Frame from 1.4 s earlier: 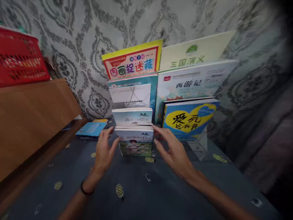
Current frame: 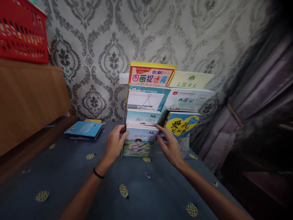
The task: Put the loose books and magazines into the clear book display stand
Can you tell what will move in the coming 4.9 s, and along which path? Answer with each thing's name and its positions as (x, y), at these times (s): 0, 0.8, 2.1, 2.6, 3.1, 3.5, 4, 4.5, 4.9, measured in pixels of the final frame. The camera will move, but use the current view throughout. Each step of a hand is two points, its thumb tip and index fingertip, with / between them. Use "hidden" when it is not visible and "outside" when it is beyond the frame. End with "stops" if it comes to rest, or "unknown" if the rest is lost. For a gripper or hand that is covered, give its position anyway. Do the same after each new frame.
light blue book with a girl on the cover: (84, 129) (84, 129) (84, 129) (81, 134) (79, 139) (79, 148) (94, 212) (119, 209) (123, 211)
left hand: (127, 132)/(127, 129) (121, 133)/(121, 129) (91, 137)/(98, 136) unknown
right hand: (158, 134)/(154, 126) (155, 138)/(156, 128) (139, 183)/(131, 175) (140, 182)/(131, 177) (137, 177)/(131, 175) (135, 179)/(128, 177) (124, 211)/(119, 189) (138, 203)/(130, 201) (136, 195)/(127, 192)

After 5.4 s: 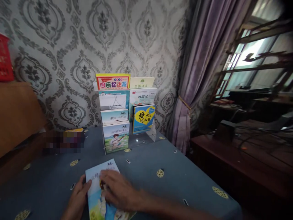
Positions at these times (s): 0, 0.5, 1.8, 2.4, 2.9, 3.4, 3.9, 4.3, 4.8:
light blue book with a girl on the cover: (108, 193) (109, 195) (107, 194) (110, 194) (110, 195) (109, 195) (106, 197) (106, 200) (104, 196)
left hand: (92, 177)/(89, 173) (91, 178)/(85, 170) outside/(114, 204) outside/(114, 199) outside/(92, 193) outside (98, 201)/(96, 184) (86, 180)/(83, 171) (93, 183)/(93, 176)
right hand: (103, 196)/(98, 178) (105, 180)/(107, 163) (80, 208)/(73, 208) (96, 177)/(92, 169) (106, 176)/(103, 166) (108, 184)/(104, 172) outside/(99, 202) outside/(100, 206) outside/(110, 180)

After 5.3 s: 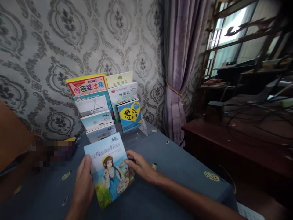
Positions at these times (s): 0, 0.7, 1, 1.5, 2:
light blue book with a girl on the cover: (110, 169) (134, 113) (135, 113) (134, 114) (131, 116)
left hand: (89, 154)/(94, 150) (122, 111)/(121, 117) (124, 111)/(123, 115) (124, 111)/(123, 115) (123, 113)/(121, 105)
right hand: (124, 161)/(121, 160) (144, 111)/(141, 108) (144, 111)/(141, 109) (142, 113)/(141, 113) (141, 114)/(140, 112)

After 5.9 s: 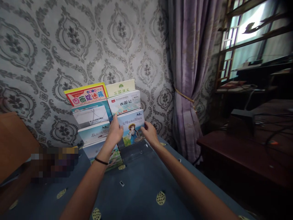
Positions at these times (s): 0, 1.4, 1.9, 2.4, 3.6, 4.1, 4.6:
left hand: (122, 126)/(117, 113) (124, 129)/(123, 118) (126, 130)/(124, 121) (127, 130)/(124, 121) (129, 130)/(125, 122) (132, 213)/(137, 202) (102, 210)/(109, 207)
right hand: (141, 127)/(139, 122) (142, 128)/(140, 121) (142, 127)/(139, 119) (141, 127)/(139, 119) (141, 127)/(139, 119) (145, 140)/(142, 135) (140, 167)/(135, 168)

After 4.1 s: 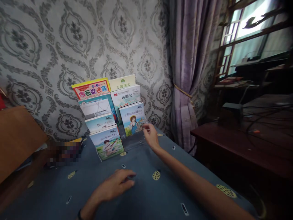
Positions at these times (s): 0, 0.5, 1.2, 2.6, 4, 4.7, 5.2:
left hand: (133, 183)/(137, 176) (109, 181)/(114, 181) (122, 172)/(124, 163) (133, 133)/(124, 128) (133, 134)/(125, 127) (135, 134)/(124, 127) (135, 134)/(124, 127)
right hand: (144, 130)/(142, 126) (140, 153)/(136, 153) (147, 129)/(146, 124) (144, 124)/(141, 121) unknown

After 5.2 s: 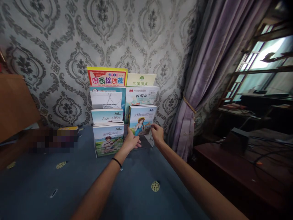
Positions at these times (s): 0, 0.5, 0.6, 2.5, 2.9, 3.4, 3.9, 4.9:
black book with colorful pictures: (57, 141) (57, 141) (57, 141) (51, 155) (52, 178) (72, 203) (78, 195) (78, 194)
left hand: (140, 137)/(128, 126) (142, 159)/(134, 142) (140, 164)/(133, 146) (52, 167)/(61, 157) (46, 202)/(62, 184) outside/(89, 195) (63, 181)/(70, 168) (58, 180)/(65, 171)
right hand: (151, 128)/(148, 125) (151, 128)/(148, 124) (151, 128)/(148, 123) (138, 156)/(136, 157) (135, 160)/(132, 159) (78, 216)/(76, 186) outside/(75, 194) (77, 191)/(79, 174)

